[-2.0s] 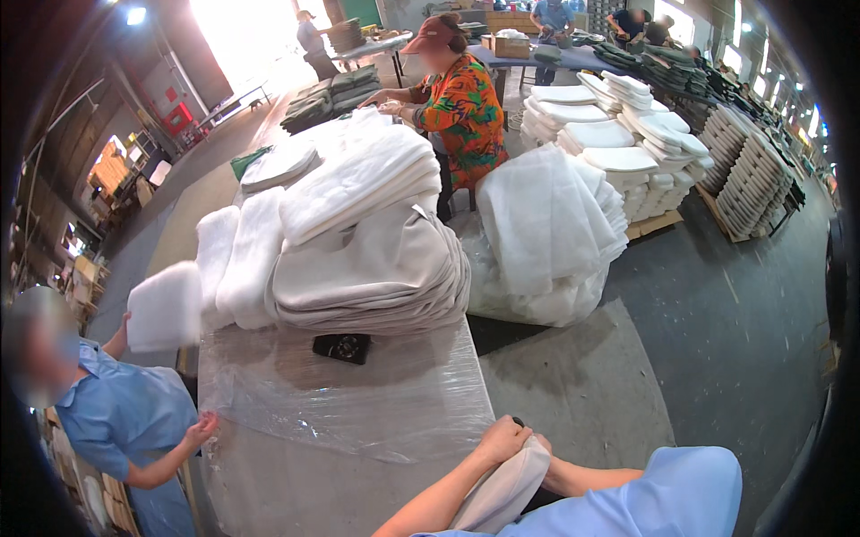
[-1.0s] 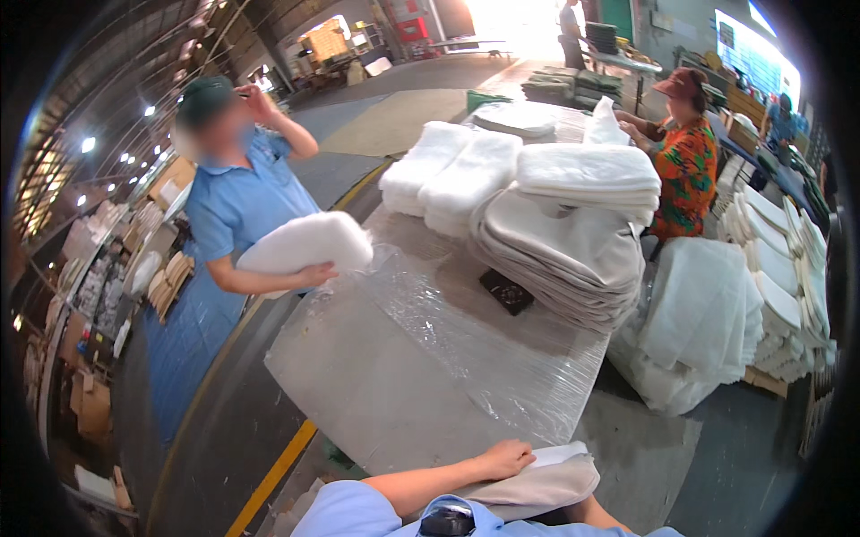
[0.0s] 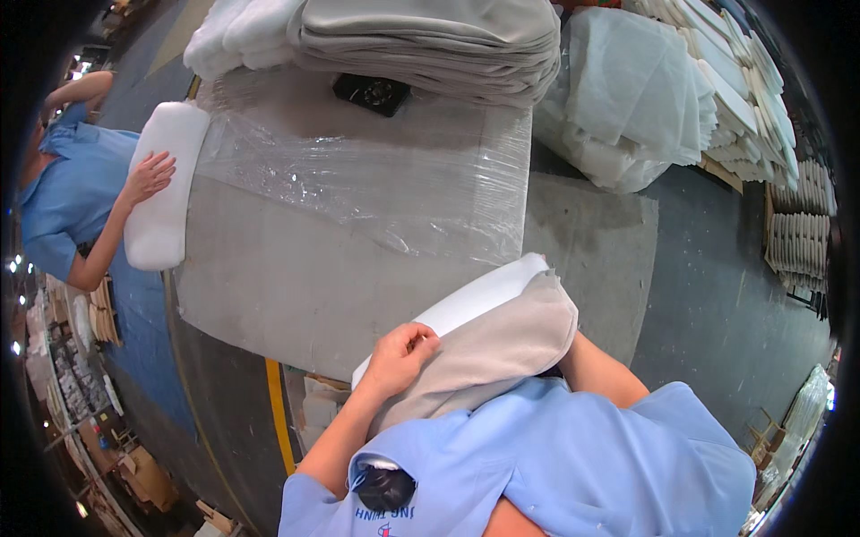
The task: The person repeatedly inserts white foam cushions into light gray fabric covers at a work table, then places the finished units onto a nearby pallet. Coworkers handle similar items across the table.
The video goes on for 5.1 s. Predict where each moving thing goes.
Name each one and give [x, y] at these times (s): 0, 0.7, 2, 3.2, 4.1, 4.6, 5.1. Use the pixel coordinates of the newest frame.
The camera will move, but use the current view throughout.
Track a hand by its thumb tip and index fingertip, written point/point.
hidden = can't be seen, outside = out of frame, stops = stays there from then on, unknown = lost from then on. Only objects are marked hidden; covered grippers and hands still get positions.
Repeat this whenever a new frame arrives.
light gray fabric cover: [490, 349] [465, 367] [430, 372] [442, 362] [471, 348] [461, 340] [437, 350]
white foam cushion: [464, 306] [443, 317] [457, 305] [486, 289] [520, 276] stops
left hand: [437, 340]/[431, 339] [368, 384]/[370, 371] [354, 334]/[356, 346] [421, 313]/[423, 321] [424, 300]/[425, 294] [419, 286]/[417, 284] [387, 331]/[376, 331]
right hand: [535, 274]/[520, 286] [576, 229]/[567, 241] [467, 393]/[468, 380] [466, 399]/[466, 384] [438, 287]/[438, 273] [450, 289]/[459, 270] [514, 388]/[469, 353]

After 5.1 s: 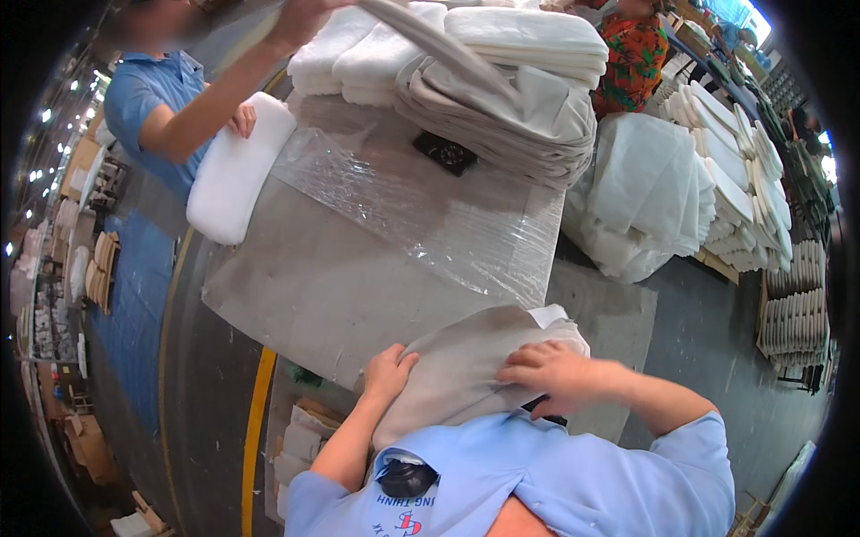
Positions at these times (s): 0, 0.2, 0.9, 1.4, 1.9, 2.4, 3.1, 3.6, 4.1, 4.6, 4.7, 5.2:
light gray fabric cover: [464, 373] [460, 371] [492, 274] [483, 354] [490, 375] [477, 401] [485, 403] [504, 395] [503, 400] [498, 397] [494, 397] [471, 392]
white foam cushion: [547, 315] [548, 313] [557, 292] [562, 277] [555, 320] [535, 350] [529, 348] [518, 347] [509, 350] hidden hidden hidden
left hand: [415, 355]/[403, 356] [408, 338]/[399, 339] [412, 294]/[418, 277] [465, 313]/[464, 314] [491, 328]/[482, 323] [488, 362]/[473, 354] [505, 348]/[496, 350] [507, 369]/[504, 366] [510, 371]/[503, 366] [505, 348]/[500, 348] [506, 344]/[499, 345] [480, 352]/[472, 355]
right hand: [532, 407]/[499, 368] [506, 402]/[477, 369] [538, 327]/[546, 292] [492, 426]/[482, 406] [568, 369]/[557, 362] [547, 376]/[543, 361] [542, 368]/[530, 364] [551, 357]/[538, 359] [523, 357]/[528, 361] [523, 349]/[525, 351] [522, 348]/[524, 348] [509, 350]/[509, 347]

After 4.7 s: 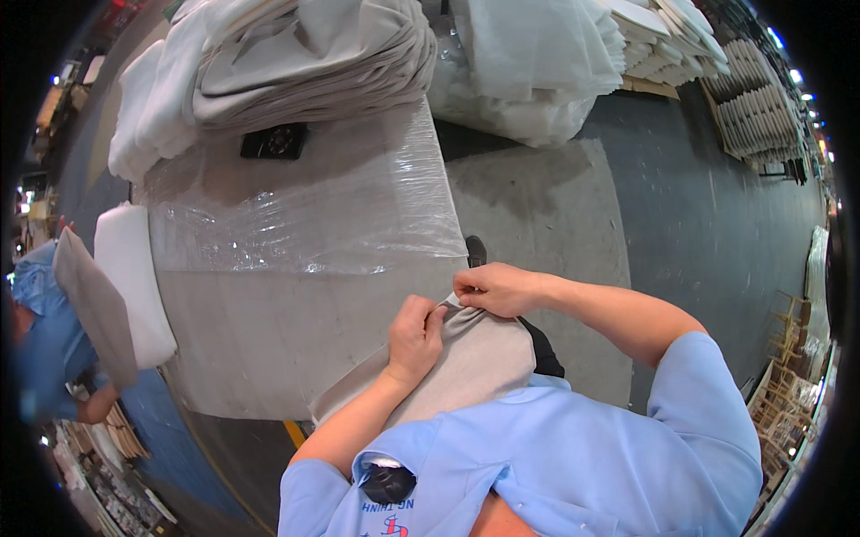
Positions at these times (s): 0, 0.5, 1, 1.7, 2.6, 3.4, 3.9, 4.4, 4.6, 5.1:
light gray fabric cover: [460, 371] [438, 370] [395, 349] [461, 335] [480, 340] [434, 315] [463, 331] [486, 332] stops
white foam cushion: hidden hidden hidden [484, 235] [491, 257] [469, 243] [489, 254] [488, 256] [491, 257] [498, 263]
left hand: [443, 309]/[436, 313] [425, 323]/[422, 327] [405, 298]/[410, 292] [450, 273]/[452, 280] [469, 255]/[461, 267] [441, 244]/[440, 254] [467, 248]/[459, 255] [477, 261]/[477, 257] [481, 262]/[481, 257] [490, 266]/[488, 262]
right hand: [463, 303]/[467, 300] [451, 311]/[451, 305] [412, 275]/[409, 262] [505, 248]/[476, 256] [488, 272]/[462, 287] [488, 255]/[478, 255] [487, 265]/[485, 262] [505, 250]/[504, 253] [503, 255]/[504, 257] [510, 267]/[514, 267]

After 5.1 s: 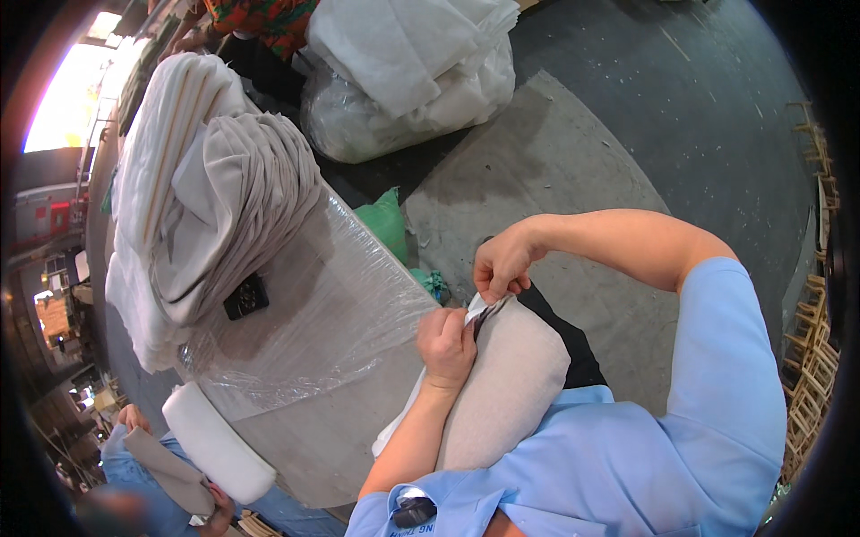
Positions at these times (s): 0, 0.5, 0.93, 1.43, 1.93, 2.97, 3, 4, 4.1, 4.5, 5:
light gray fabric cover: [499, 385] [505, 379] [508, 380] [493, 382] [482, 385] [460, 385] [461, 385] [494, 384] [495, 387] [471, 399] [453, 411]
left hand: [470, 315]/[466, 314] [491, 289]/[483, 301] [488, 286]/[483, 303] [483, 297]/[488, 291] [475, 318]/[483, 307] [449, 317]/[450, 299] [448, 317]/[449, 299] [477, 336]/[470, 307] [476, 334]/[462, 301] [475, 379]/[462, 351] [425, 493]/[430, 452]
right hand: [490, 305]/[497, 300] [501, 285]/[509, 289] [498, 294]/[503, 295] [485, 297]/[486, 307] [478, 292]/[475, 306] [518, 251]/[487, 272] [525, 251]/[493, 271] [515, 260]/[485, 296] [515, 257]/[489, 292] [500, 265]/[501, 276] [501, 306]/[499, 290]

